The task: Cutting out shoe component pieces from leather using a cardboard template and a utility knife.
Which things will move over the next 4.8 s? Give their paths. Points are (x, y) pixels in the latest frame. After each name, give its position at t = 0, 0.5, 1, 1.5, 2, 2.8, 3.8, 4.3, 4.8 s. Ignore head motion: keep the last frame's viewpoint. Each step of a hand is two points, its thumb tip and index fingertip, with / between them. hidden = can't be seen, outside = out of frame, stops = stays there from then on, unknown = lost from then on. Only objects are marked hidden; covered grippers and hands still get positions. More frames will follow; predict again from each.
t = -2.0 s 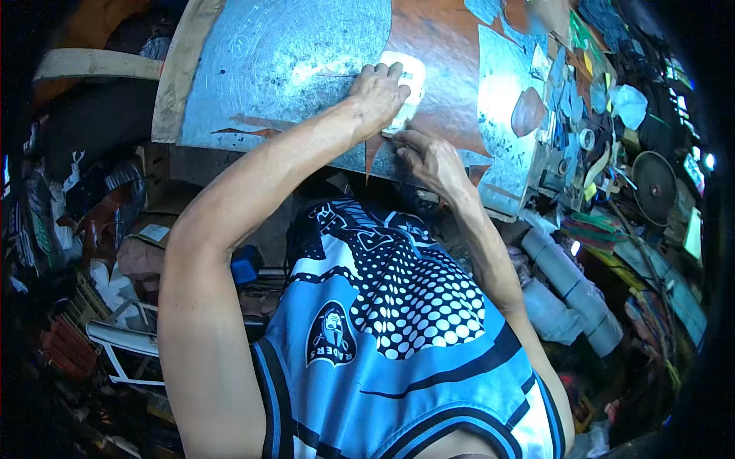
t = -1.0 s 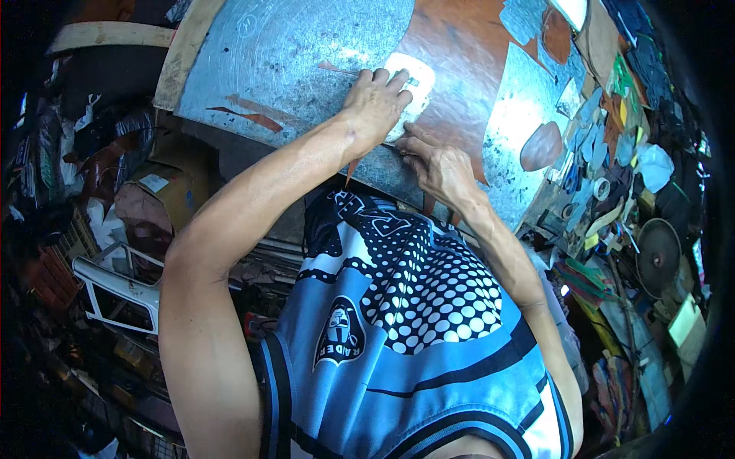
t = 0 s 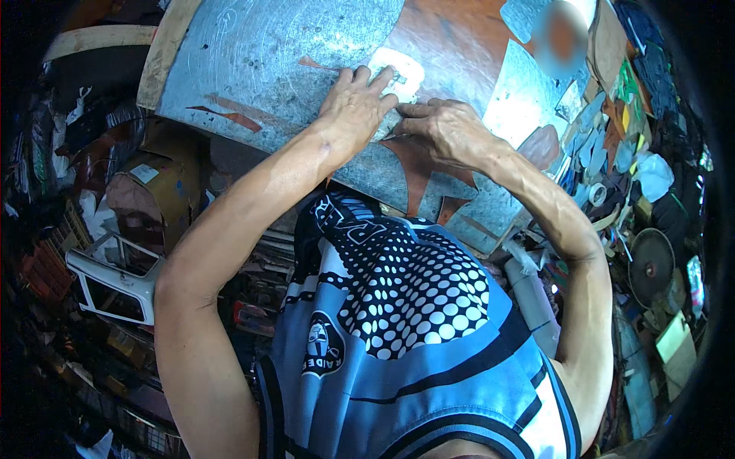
utility knife: (401, 132) (422, 106) (433, 89) (426, 82) (395, 81) (385, 79) (390, 48) (393, 45) (406, 44)
left hand: (362, 116)/(385, 100) (362, 118)/(383, 107) (359, 121)/(379, 110) (356, 118)/(372, 107) (380, 134)/(389, 115) (381, 135)/(389, 112) (376, 134)/(384, 117) (373, 129)/(381, 115) (373, 128)/(383, 115)
right hand: (426, 141)/(402, 127) (443, 103)/(422, 99) (443, 92)/(425, 88) (444, 86)/(423, 82) (406, 88)/(397, 75) (400, 84)/(383, 70) (399, 52)/(383, 48) (402, 45)/(386, 39) (411, 47)/(393, 40)

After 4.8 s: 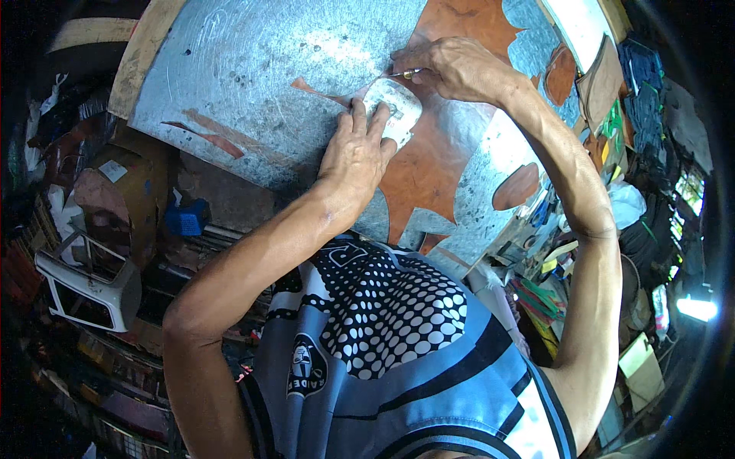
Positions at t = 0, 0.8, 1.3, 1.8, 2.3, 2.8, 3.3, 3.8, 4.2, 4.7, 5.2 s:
white cardboard template: (388, 119) (388, 119) (388, 119) (388, 119) (388, 119) (388, 119) (388, 119) (388, 119) (388, 119) (377, 121) (385, 152)
utility knife: (409, 72) (419, 97) (433, 120) (427, 128) (413, 132) (403, 148) (418, 145) (435, 157) (352, 188) (371, 218) (398, 195)
rounded brown leather shoe piece: hidden hidden hidden hidden hidden hidden hidden hidden hidden (385, 155) (414, 162)
left hand: (365, 154)/(375, 140) (356, 158)/(389, 127) (350, 159)/(389, 127) (345, 158)/(386, 126) (352, 148)/(383, 123) (350, 146)/(381, 125) (349, 144)/(380, 125) (336, 166)/(354, 127) (320, 142)/(313, 108) (344, 123)/(356, 116) (337, 117)/(348, 118)
right hand: (414, 76)/(396, 66) (428, 104)/(416, 86) (439, 125)/(433, 112) (430, 133)/(430, 118) (416, 135)/(422, 122) (405, 155)/(408, 146) (424, 154)/(418, 136) (424, 170)/(428, 151) (352, 207)/(351, 185) (364, 212)/(375, 198) (389, 181)/(385, 178)

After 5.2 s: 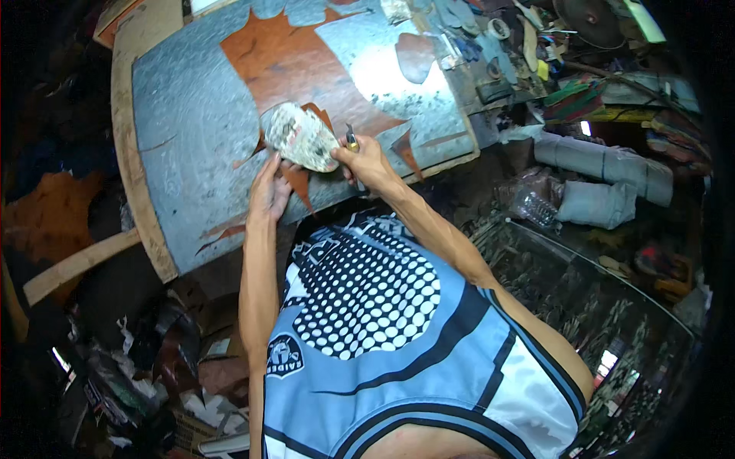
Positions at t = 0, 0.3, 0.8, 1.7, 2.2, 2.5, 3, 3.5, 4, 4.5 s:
white cardboard template: (302, 137) (388, 81) (413, 61) (324, 110) (312, 130) (315, 96) (313, 116) (311, 119) (313, 115) (303, 119)
utility knife: (354, 149) (435, 98) (428, 95) (326, 68) (295, 98) (363, 66) (362, 151) (368, 153) (371, 152) (357, 199)
large brown leather sheet: (296, 76) (296, 76) (294, 85) (265, 92) (266, 77) stops
rounded brown leather shoe piece: (318, 122) (402, 58) (424, 49) (391, 43) stops
left hand: (276, 155)/(285, 149) (270, 164)/(277, 160) (267, 175)/(269, 171) (276, 197)/(258, 187) (310, 165)/(282, 131) (310, 161)/(286, 130) (321, 164)/(291, 128) (318, 166)/(298, 139) (317, 167)/(299, 141) (323, 155)/(316, 141)
right hand: (335, 148)/(337, 151) (417, 92)/(412, 91) (418, 83)/(427, 75) (331, 71)/(315, 74) (307, 96)/(294, 103) (348, 72)/(343, 72) (347, 154)/(356, 122) (359, 154)/(351, 134) (359, 153)/(348, 134) (364, 203)/(353, 181)

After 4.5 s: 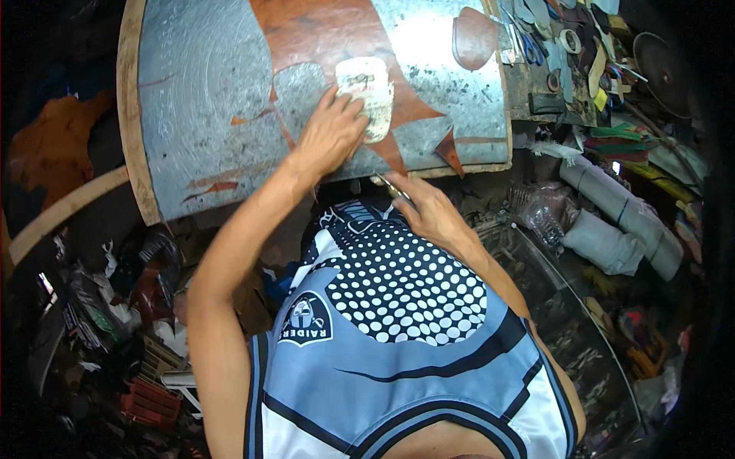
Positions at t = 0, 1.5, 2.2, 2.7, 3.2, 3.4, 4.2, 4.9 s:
utility knife: (393, 190) (379, 128) (374, 143) (380, 143) (389, 139) (392, 135) (392, 113) (394, 73)
left hand: (365, 131)/(362, 113) (425, 116)/(398, 86) (354, 105)/(366, 81) (346, 115)/(360, 83) (348, 115)/(359, 85) (344, 113)/(357, 85) (345, 111)/(356, 89) (350, 126)/(360, 105)
right hand: (399, 196)/(394, 170) (380, 135)/(383, 125) (382, 150)/(374, 134) (392, 147)/(380, 136) (405, 141)/(384, 132) (412, 133)/(387, 129) (418, 95)/(389, 106) (409, 57)/(387, 67)

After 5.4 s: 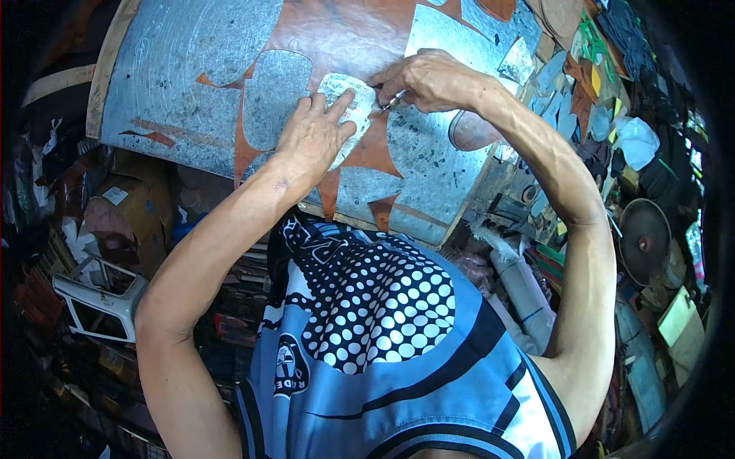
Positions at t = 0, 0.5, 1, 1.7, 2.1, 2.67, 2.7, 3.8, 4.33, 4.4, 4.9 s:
utility knife: (394, 100) (418, 156) (373, 163) (250, 216) (442, 152) (362, 75) (362, 74) (362, 54) (367, 49) (367, 46) (379, 40)
large brown leather sheet: (345, 32) (345, 32) outside outside outside stops
left hand: (318, 143)/(338, 129) (323, 122)/(347, 114) (360, 92)/(371, 85) (365, 88)/(373, 78) (358, 115)/(363, 102) (361, 119)/(365, 107) (362, 119)/(365, 106) (365, 117)/(373, 101) stops
right hand: (405, 98)/(382, 100) (411, 162)/(425, 140) (353, 168)/(372, 159) (254, 226)/(241, 198) (432, 162)/(438, 139) (376, 79)/(364, 69) (376, 79)/(364, 69) (385, 47)/(358, 51) (407, 63)/(355, 44) (391, 48)/(361, 42) (394, 38)/(372, 33)

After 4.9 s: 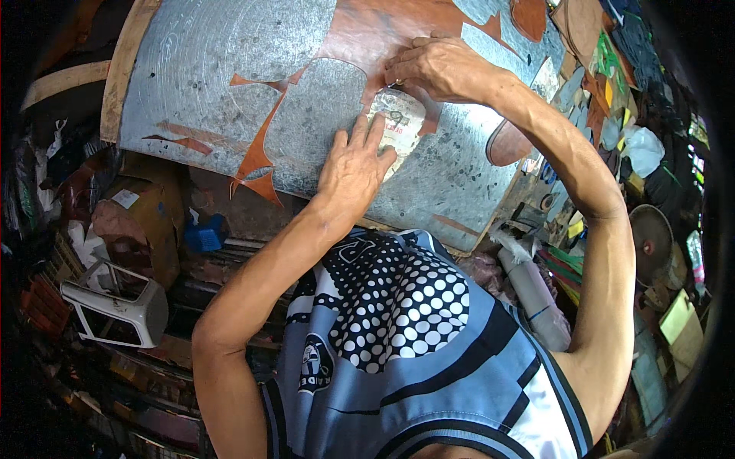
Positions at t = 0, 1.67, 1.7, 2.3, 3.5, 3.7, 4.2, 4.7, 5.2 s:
utility knife: (396, 83) (435, 121) (435, 123) (432, 137) (419, 164) (430, 159) (410, 203) (391, 195) (404, 182)
left hand: (370, 163)/(383, 149) (357, 165)/(389, 141) (357, 166)/(389, 141) (356, 165)/(389, 142) (360, 160)/(391, 141) (356, 162)/(389, 143) (339, 173)/(357, 147) (356, 156)/(343, 124) (361, 145)/(352, 115)
right hand: (412, 82)/(390, 74) (445, 129)/(437, 118) (446, 131)/(436, 119) (435, 145)/(431, 129) (423, 172)/(424, 157) (440, 169)/(432, 151) (415, 212)/(412, 194) (389, 210)/(389, 191) (397, 156)/(398, 159)

